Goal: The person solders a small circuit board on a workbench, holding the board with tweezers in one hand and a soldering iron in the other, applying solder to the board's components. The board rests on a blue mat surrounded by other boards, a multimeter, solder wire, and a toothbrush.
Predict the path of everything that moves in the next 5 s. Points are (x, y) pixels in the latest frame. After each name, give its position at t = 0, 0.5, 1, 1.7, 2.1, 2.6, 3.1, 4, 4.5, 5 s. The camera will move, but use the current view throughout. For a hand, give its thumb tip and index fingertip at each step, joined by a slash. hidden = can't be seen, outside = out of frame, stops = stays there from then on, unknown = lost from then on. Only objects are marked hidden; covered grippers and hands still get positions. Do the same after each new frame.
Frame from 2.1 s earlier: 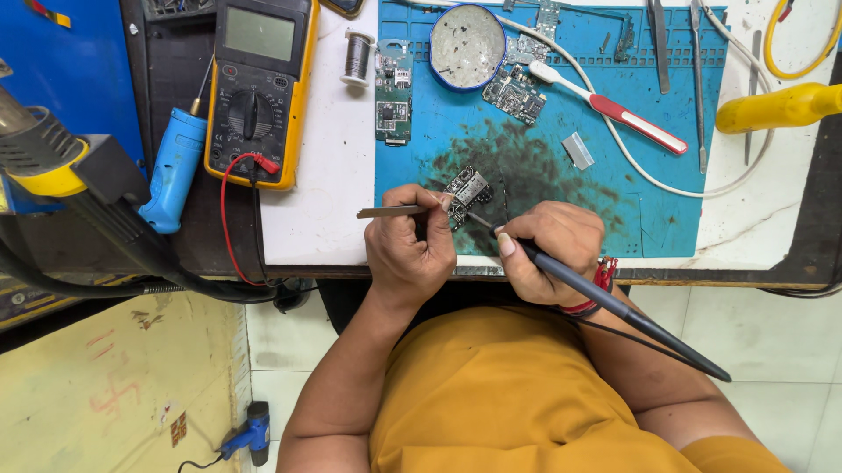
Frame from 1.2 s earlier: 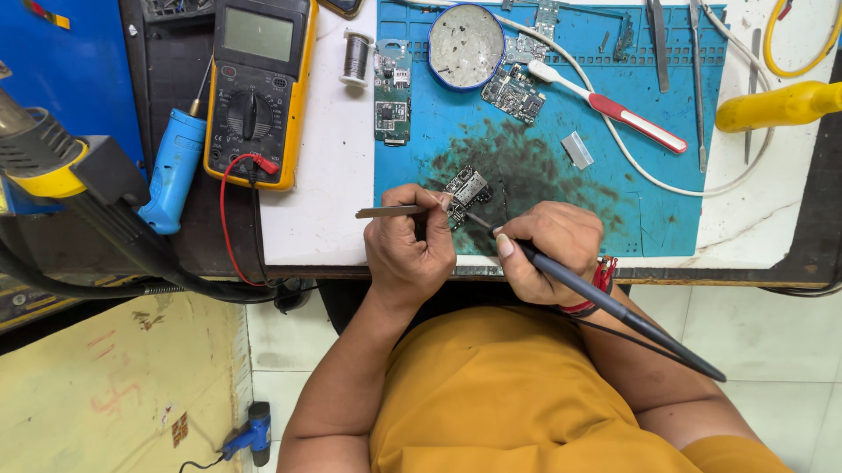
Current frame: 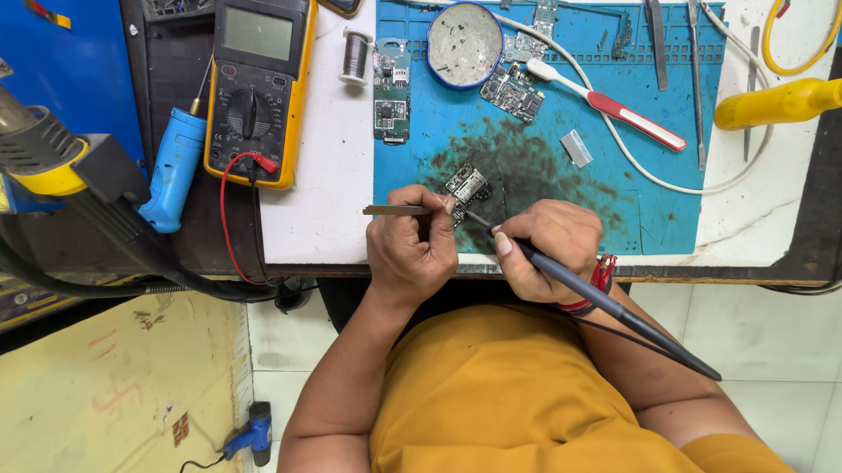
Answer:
dark blue soldering iron: (576, 281) (575, 281) (523, 253) (565, 275) stops
right hand: (501, 235)/(506, 233) (504, 230)/(508, 229) (482, 220)/(485, 182) (501, 233)/(514, 228) stops

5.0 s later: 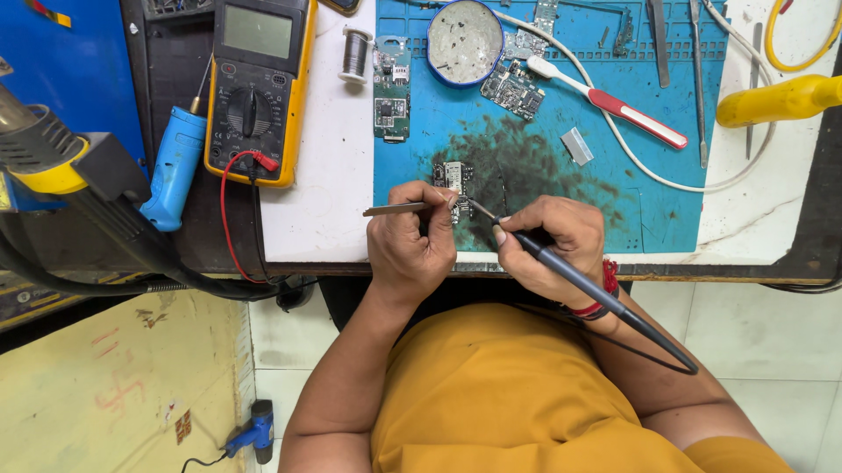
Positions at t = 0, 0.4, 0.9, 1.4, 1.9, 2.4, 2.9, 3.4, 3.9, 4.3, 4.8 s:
dark blue soldering iron: (566, 271) (564, 271) (518, 253) (507, 241) (568, 259) (574, 269) (573, 270) (576, 271) (572, 268) (572, 268) (515, 251)
small black circuit board: (453, 189) (453, 190) (457, 193) (458, 208) stops
right hand: (500, 232)/(511, 227) (501, 231)/(511, 227) (480, 225)/(489, 197) (486, 206)/(486, 176) (511, 224)/(517, 205) (504, 226)/(514, 223) (500, 228)/(512, 224) (501, 227)/(513, 223) (503, 225)/(511, 221) (502, 224)/(510, 219) (488, 216)/(484, 199)

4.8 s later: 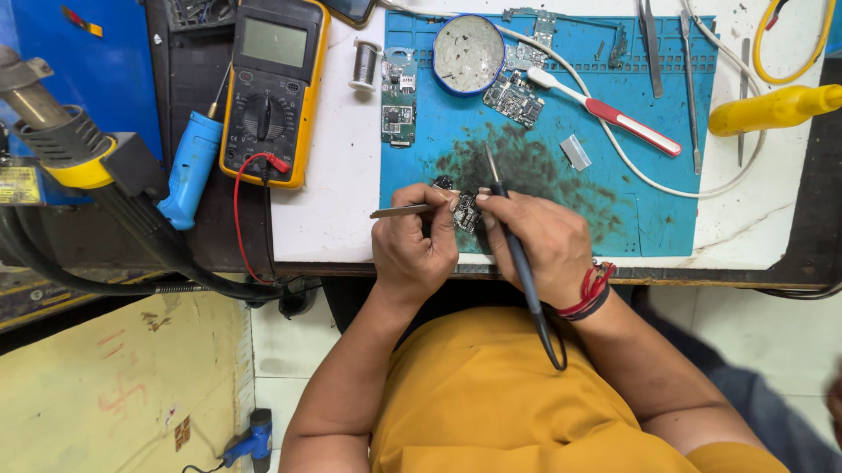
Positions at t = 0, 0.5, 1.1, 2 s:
dark blue soldering iron: (516, 250) (517, 261) (576, 277) (564, 274)
small black circuit board: (460, 206) (453, 193) stops
right hand: (490, 216)/(487, 199) (483, 234)/(486, 211) (508, 239)/(515, 231) (502, 238)/(506, 229)

